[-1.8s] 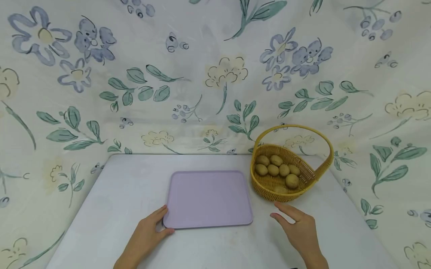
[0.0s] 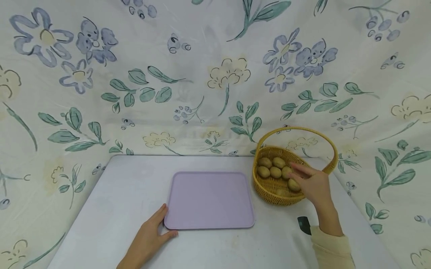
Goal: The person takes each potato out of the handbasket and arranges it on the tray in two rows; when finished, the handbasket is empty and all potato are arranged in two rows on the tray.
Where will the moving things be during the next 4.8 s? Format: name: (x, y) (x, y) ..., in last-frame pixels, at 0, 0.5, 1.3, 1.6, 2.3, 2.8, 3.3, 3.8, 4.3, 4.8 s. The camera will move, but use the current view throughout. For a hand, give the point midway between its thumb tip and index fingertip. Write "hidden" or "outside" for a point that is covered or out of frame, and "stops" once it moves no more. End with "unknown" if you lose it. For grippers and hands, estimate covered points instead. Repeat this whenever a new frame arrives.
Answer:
right hand: (284, 169) (280, 162) (272, 155) (272, 154) (269, 161) (270, 164) (270, 165) (271, 166) (271, 169) (270, 172)

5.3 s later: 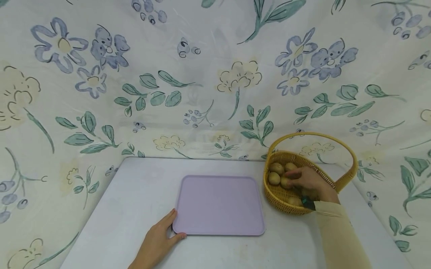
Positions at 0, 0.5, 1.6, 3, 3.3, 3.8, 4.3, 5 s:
small yellow-brown potato: (286, 182) (285, 183) (286, 183) (284, 173) (278, 170) (271, 172) (267, 177) (257, 182)
right hand: (280, 180) (280, 182) (279, 185) (279, 171) (275, 171) (268, 172) (263, 177) (254, 182)

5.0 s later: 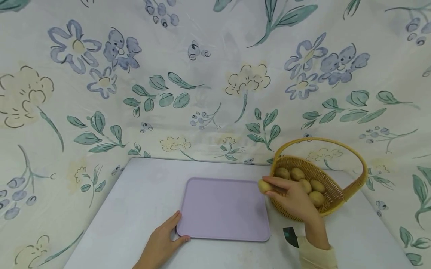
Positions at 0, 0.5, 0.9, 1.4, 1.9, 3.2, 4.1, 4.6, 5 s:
small yellow-brown potato: (265, 186) (256, 184) (244, 184) (229, 182) (216, 181) (199, 179) (195, 181) (193, 182) (193, 184)
right hand: (260, 186) (251, 184) (239, 184) (224, 182) (211, 182) (194, 178) (190, 180) (188, 182) (187, 184)

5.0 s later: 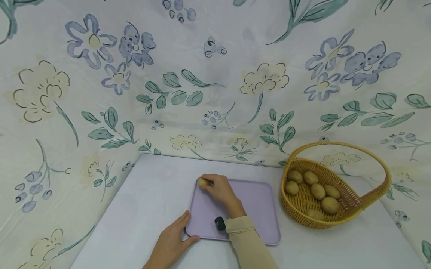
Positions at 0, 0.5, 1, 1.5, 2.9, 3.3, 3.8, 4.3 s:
right hand: (197, 183) (196, 182) (195, 182) (196, 182) (254, 171) (286, 173) (298, 171) (296, 172)

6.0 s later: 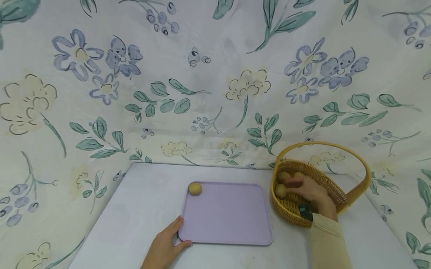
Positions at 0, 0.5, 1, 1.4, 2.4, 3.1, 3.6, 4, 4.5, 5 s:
small yellow-brown potato: (281, 191) (281, 191) (281, 191) (282, 195) (281, 195) (281, 195) (281, 192) (283, 188) (289, 182) (287, 182)
right hand: (280, 186) (279, 187) (278, 189) (278, 192) (277, 194) (276, 194) (277, 191) (279, 186) (285, 182) (283, 182)

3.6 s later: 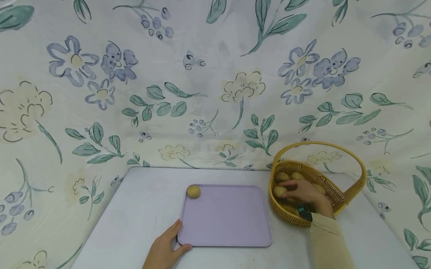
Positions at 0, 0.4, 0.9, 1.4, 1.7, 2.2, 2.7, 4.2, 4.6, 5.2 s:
small yellow-brown potato: (279, 192) (281, 188) (286, 182) (284, 183) (279, 182) (273, 181) (261, 181) (223, 185) (219, 185) (215, 186)
right hand: (275, 191) (277, 186) (283, 182) (281, 182) (276, 181) (269, 180) (258, 181) (220, 185) (215, 185) (210, 185)

